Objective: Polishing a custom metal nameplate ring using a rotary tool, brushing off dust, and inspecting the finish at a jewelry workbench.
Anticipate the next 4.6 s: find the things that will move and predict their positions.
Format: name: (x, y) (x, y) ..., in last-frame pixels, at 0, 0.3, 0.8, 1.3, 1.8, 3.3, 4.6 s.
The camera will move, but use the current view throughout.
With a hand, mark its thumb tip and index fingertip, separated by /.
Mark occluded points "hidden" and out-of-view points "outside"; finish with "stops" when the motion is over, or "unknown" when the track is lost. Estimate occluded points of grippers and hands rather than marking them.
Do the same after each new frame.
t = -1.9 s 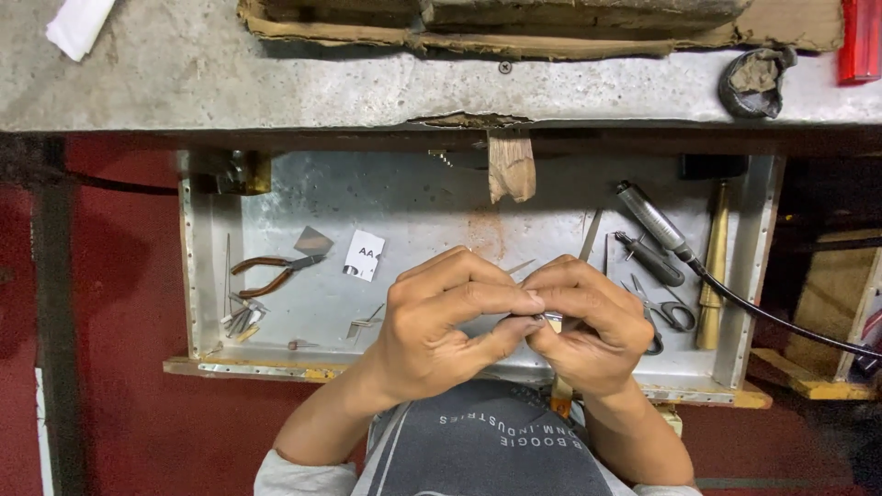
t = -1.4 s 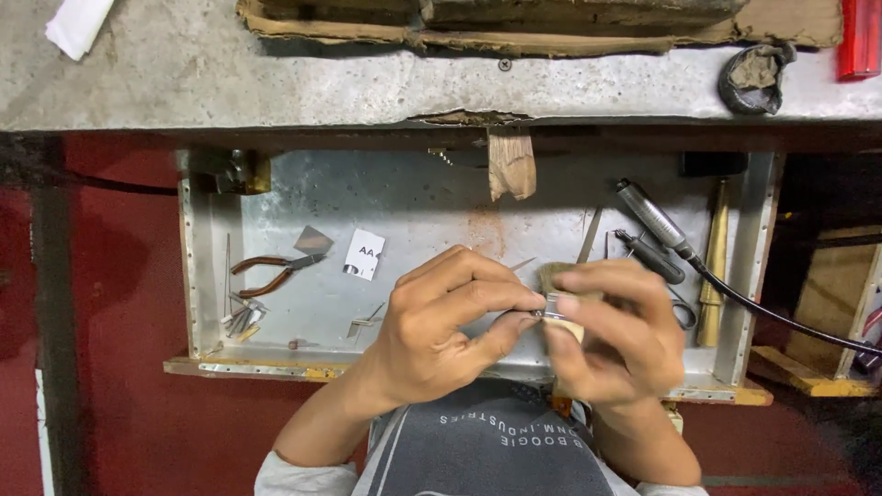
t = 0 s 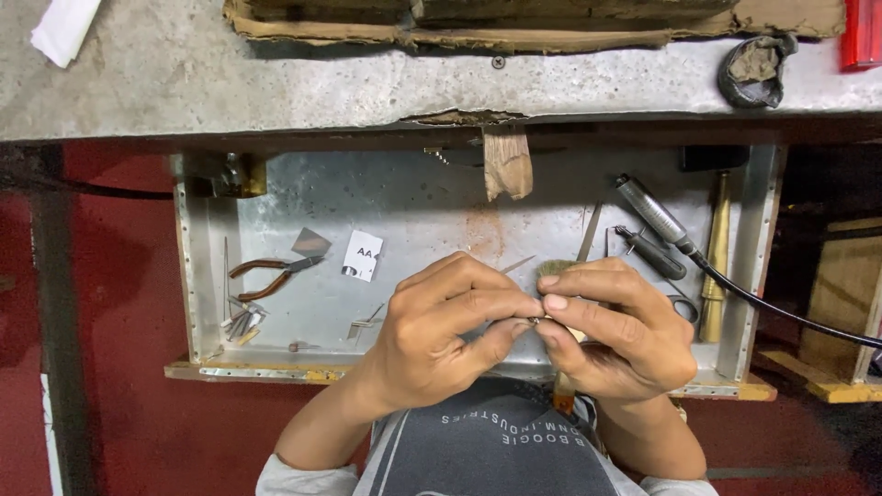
small metal nameplate ring: (536, 321) (537, 321) (532, 314) (488, 237) hidden hidden hidden
small clear plastic jar of stones: hidden hidden hidden outside (613, 206) (466, 249) (480, 243)
round clear plastic lid: hidden hidden hidden outside (608, 221) (486, 255) (484, 250)
left hand: (523, 315)/(536, 303) (526, 317)/(537, 304) (524, 315)/(530, 297) (489, 241)/(488, 237) (476, 249)/(504, 235) (469, 226)/(502, 270) (464, 229)/(506, 258)
right hand: (542, 322)/(551, 300) (542, 324)/(552, 300) (540, 319)/(544, 299) outside (593, 237)/(620, 187) (465, 287)/(488, 230) (466, 279)/(502, 239)

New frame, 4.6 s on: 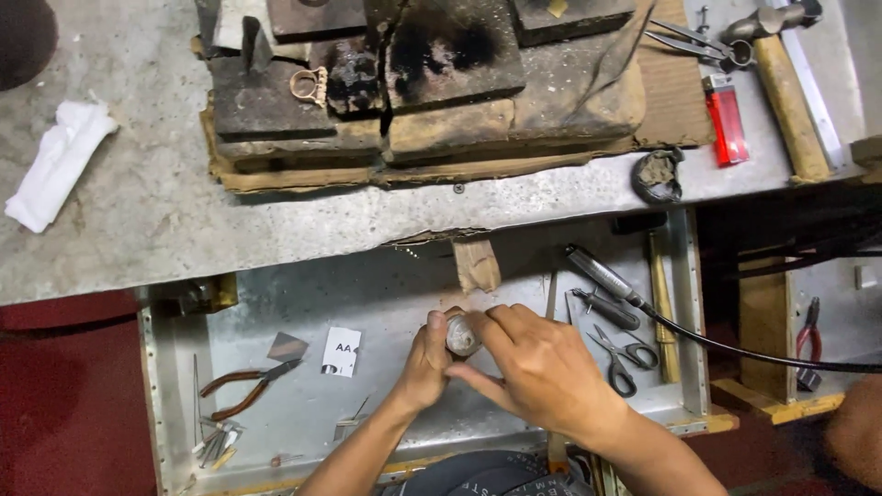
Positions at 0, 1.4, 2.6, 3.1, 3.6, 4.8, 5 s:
small clear plastic jar of stones: (462, 336) (446, 341) (549, 63) stops
round clear plastic lid: (462, 333) (687, 99) stops
left hand: (439, 312)/(481, 332) (427, 316)/(494, 325) (469, 326)/(485, 331) stops
right hand: (449, 364)/(477, 321) (453, 358)/(455, 326) (566, 63)/(566, 63) (510, 203)/(521, 195) (531, 208)/(521, 189) (546, 207)/(515, 196) (555, 197)/(538, 191)

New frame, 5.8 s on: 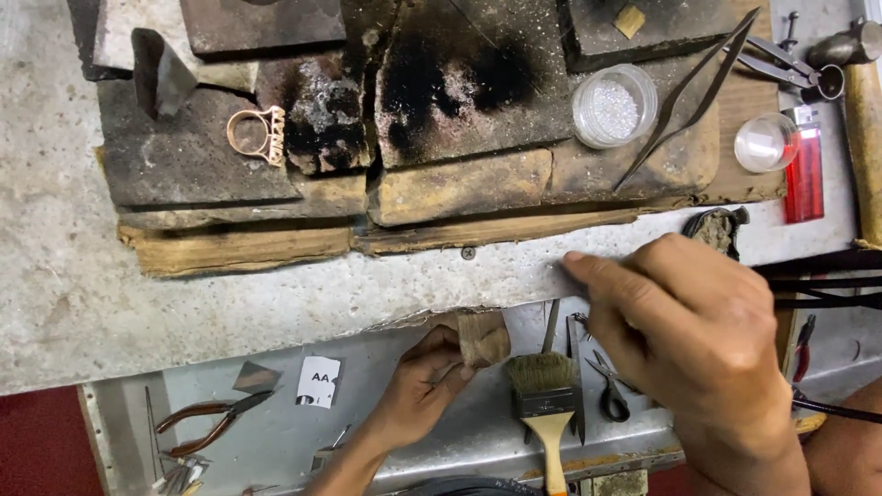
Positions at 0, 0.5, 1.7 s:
left hand: (468, 365)/(484, 365) (477, 375)/(473, 375) (403, 406)/(408, 410)
right hand: (591, 266)/(575, 257) (640, 298)/(648, 308) (608, 325)/(626, 300)

